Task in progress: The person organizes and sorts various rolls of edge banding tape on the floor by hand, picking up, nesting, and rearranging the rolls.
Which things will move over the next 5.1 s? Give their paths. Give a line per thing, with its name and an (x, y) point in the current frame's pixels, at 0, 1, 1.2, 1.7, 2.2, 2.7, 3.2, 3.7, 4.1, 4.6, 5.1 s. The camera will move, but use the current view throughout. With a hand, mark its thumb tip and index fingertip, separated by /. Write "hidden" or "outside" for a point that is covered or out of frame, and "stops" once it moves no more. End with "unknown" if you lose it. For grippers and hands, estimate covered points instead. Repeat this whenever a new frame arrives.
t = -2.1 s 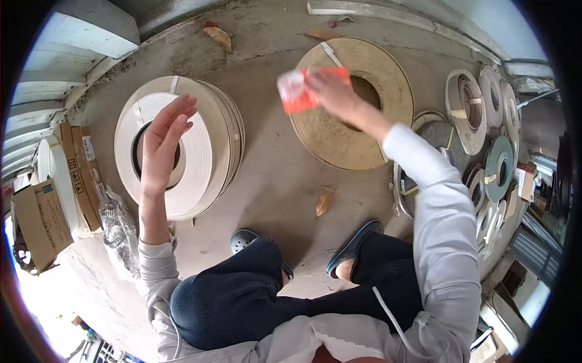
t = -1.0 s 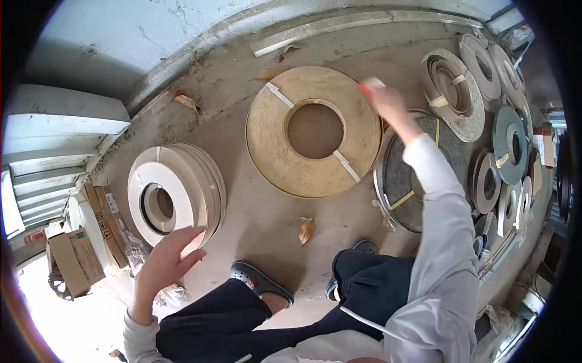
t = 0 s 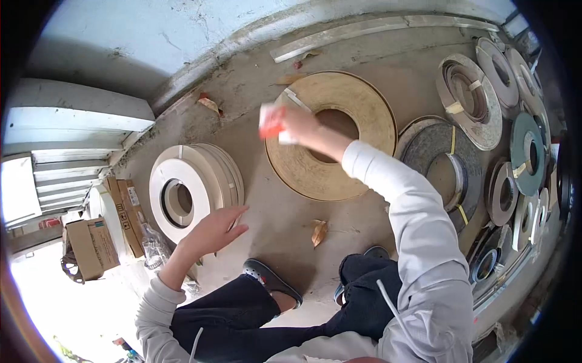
red and white plastic packet: (276, 123) (417, 189) stops
tan edge banding rolls with white straps: (331, 136) (329, 136) (326, 138) (327, 155) (329, 160) (330, 162) (280, 214) (308, 179) (285, 223) (308, 191) (258, 206)
left hand: (242, 225)/(240, 203) (290, 151)/(272, 149) (297, 151)/(262, 147) (299, 168)/(257, 156) (345, 140)/(341, 139) (353, 147)/(347, 139) (337, 252)/(310, 174) (354, 201)/(340, 150) (359, 291)/(333, 191) (368, 215)/(350, 155) (337, 245)/(313, 168)
right hand: (277, 128)/(274, 125) (358, 104)/(369, 103) (346, 115)/(357, 95) (363, 129)/(378, 114) (361, 120)/(370, 119) (370, 114)/(371, 122) (328, 254)/(344, 183) (369, 174)/(371, 120) (368, 250)/(395, 173) (378, 187)/(384, 135) (348, 193)/(350, 129)

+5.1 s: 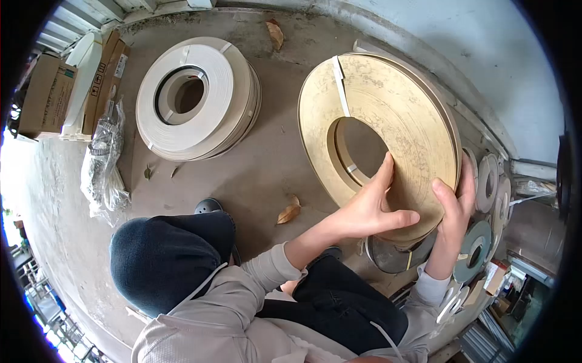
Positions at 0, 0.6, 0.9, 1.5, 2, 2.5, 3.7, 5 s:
tan edge banding rolls with white straps: (377, 147) (370, 128) (366, 129) (366, 129) (362, 129) (349, 133) (339, 131) (339, 131)
dark grey roll with yellow straps: (398, 251) (398, 251) (398, 251) (398, 251) (398, 251) (398, 251) (418, 231) (460, 202)
left hand: (417, 215)/(396, 149) (411, 158)/(391, 127) (345, 132)/(328, 104) (326, 135)/(303, 125) (312, 141)/(295, 125) (290, 122)/(287, 108) (391, 209)/(392, 186) (384, 200)/(380, 183)
right hand: (438, 181)/(451, 145) (422, 131)/(418, 122) (400, 133)/(418, 126) (386, 142)/(413, 127) (394, 134)/(407, 133) (385, 153)/(392, 156) (415, 253)/(426, 263) (461, 234)/(469, 222)

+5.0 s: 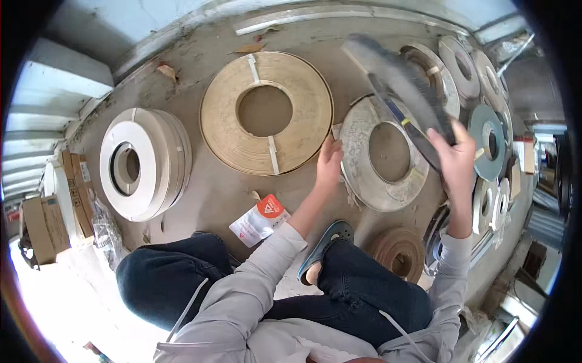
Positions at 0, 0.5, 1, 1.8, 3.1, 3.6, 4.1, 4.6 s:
dark grey roll with yellow straps: (400, 100) (342, 119) (261, 112) (262, 114) (265, 119) stops
mottled cream edge banding roll: (386, 152) (386, 152) (386, 152) (386, 152) (397, 159) (391, 154) (442, 148) (424, 147)
left hand: (337, 147)/(327, 134) (248, 133)/(264, 129) (201, 133)/(195, 134) (202, 136)/(199, 131) (362, 166)/(365, 154) (323, 137)/(323, 123) (248, 148)/(243, 138) (248, 152)/(238, 139)
right hand: (433, 136)/(435, 116) (443, 125)/(440, 118) (328, 95)/(336, 89) (335, 104)/(337, 101) (446, 180)/(438, 176) (411, 199)/(421, 179) (474, 169)/(476, 164) (457, 171)/(461, 165)

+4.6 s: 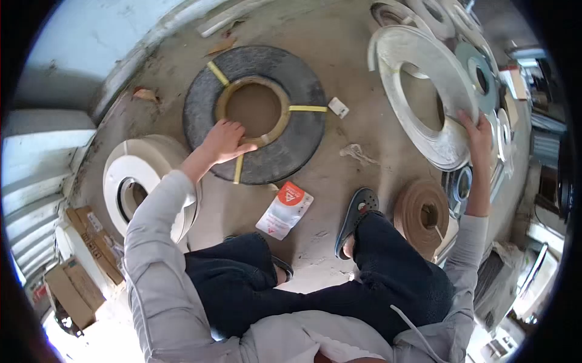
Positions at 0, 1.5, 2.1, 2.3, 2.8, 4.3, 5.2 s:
dark grey roll with yellow straps: (255, 114) (255, 114) (255, 114) (255, 114) (255, 114) (258, 134) (345, 77)
mottled cream edge banding roll: (424, 96) (377, 55) (358, 81) (354, 71) (348, 74) stops
left hand: (253, 147)/(240, 138) (347, 131)/(347, 130) (334, 86)/(334, 84) (328, 83)/(329, 80) (303, 45)/(277, 19) (188, 121)/(188, 126) (298, 61)/(285, 53)
right hand: (461, 112)/(462, 106) (422, 67)/(423, 63) (392, 123)/(384, 120) (384, 105)/(376, 102) (395, 121)/(396, 121) (327, 98)/(319, 98) (395, 93)/(404, 86)

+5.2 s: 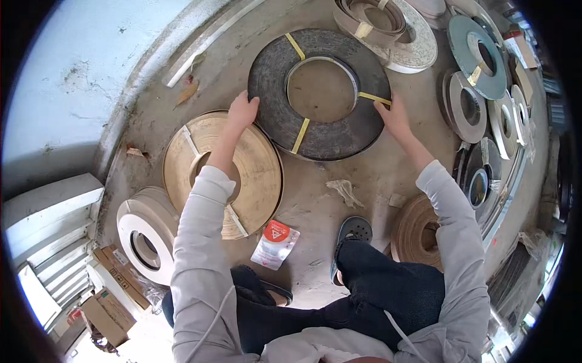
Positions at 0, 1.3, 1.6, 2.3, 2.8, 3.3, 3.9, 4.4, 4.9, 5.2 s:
loose brown edge banding coil: (369, 16) (369, 16) (369, 16) (375, 14) (432, 114) hidden hidden hidden hidden hidden
left hand: (254, 98)/(242, 90) (253, 99)/(250, 89) (251, 78)/(218, 66) (267, 145)/(244, 105) (314, 165)/(319, 121) (212, 284)/(158, 251) (223, 287)/(194, 255) (217, 212)/(191, 183) (187, 255)/(184, 248) (174, 350)/(158, 321)
right hand: (379, 102)/(390, 90) (389, 114)/(390, 101) (401, 102)/(417, 88) (377, 30)/(382, 22) (413, 126)/(417, 117) (324, 32)/(323, 28) (211, 88)/(203, 76) (216, 193)/(191, 186) (133, 257)/(132, 243) (108, 328)/(103, 322)

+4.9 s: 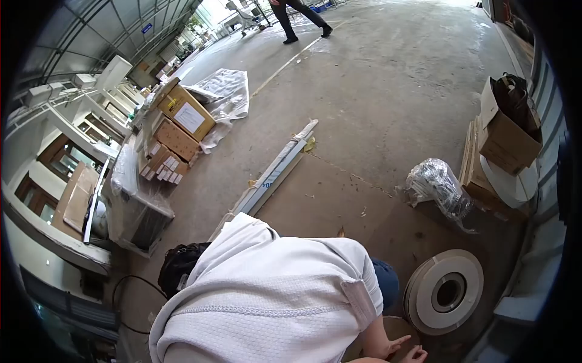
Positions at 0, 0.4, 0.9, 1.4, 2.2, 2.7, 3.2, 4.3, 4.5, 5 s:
left hand: outside/(372, 358) (363, 348)/(394, 333) (427, 112)/(415, 199) unknown
right hand: (420, 344)/(424, 344) (430, 344)/(441, 339) unknown

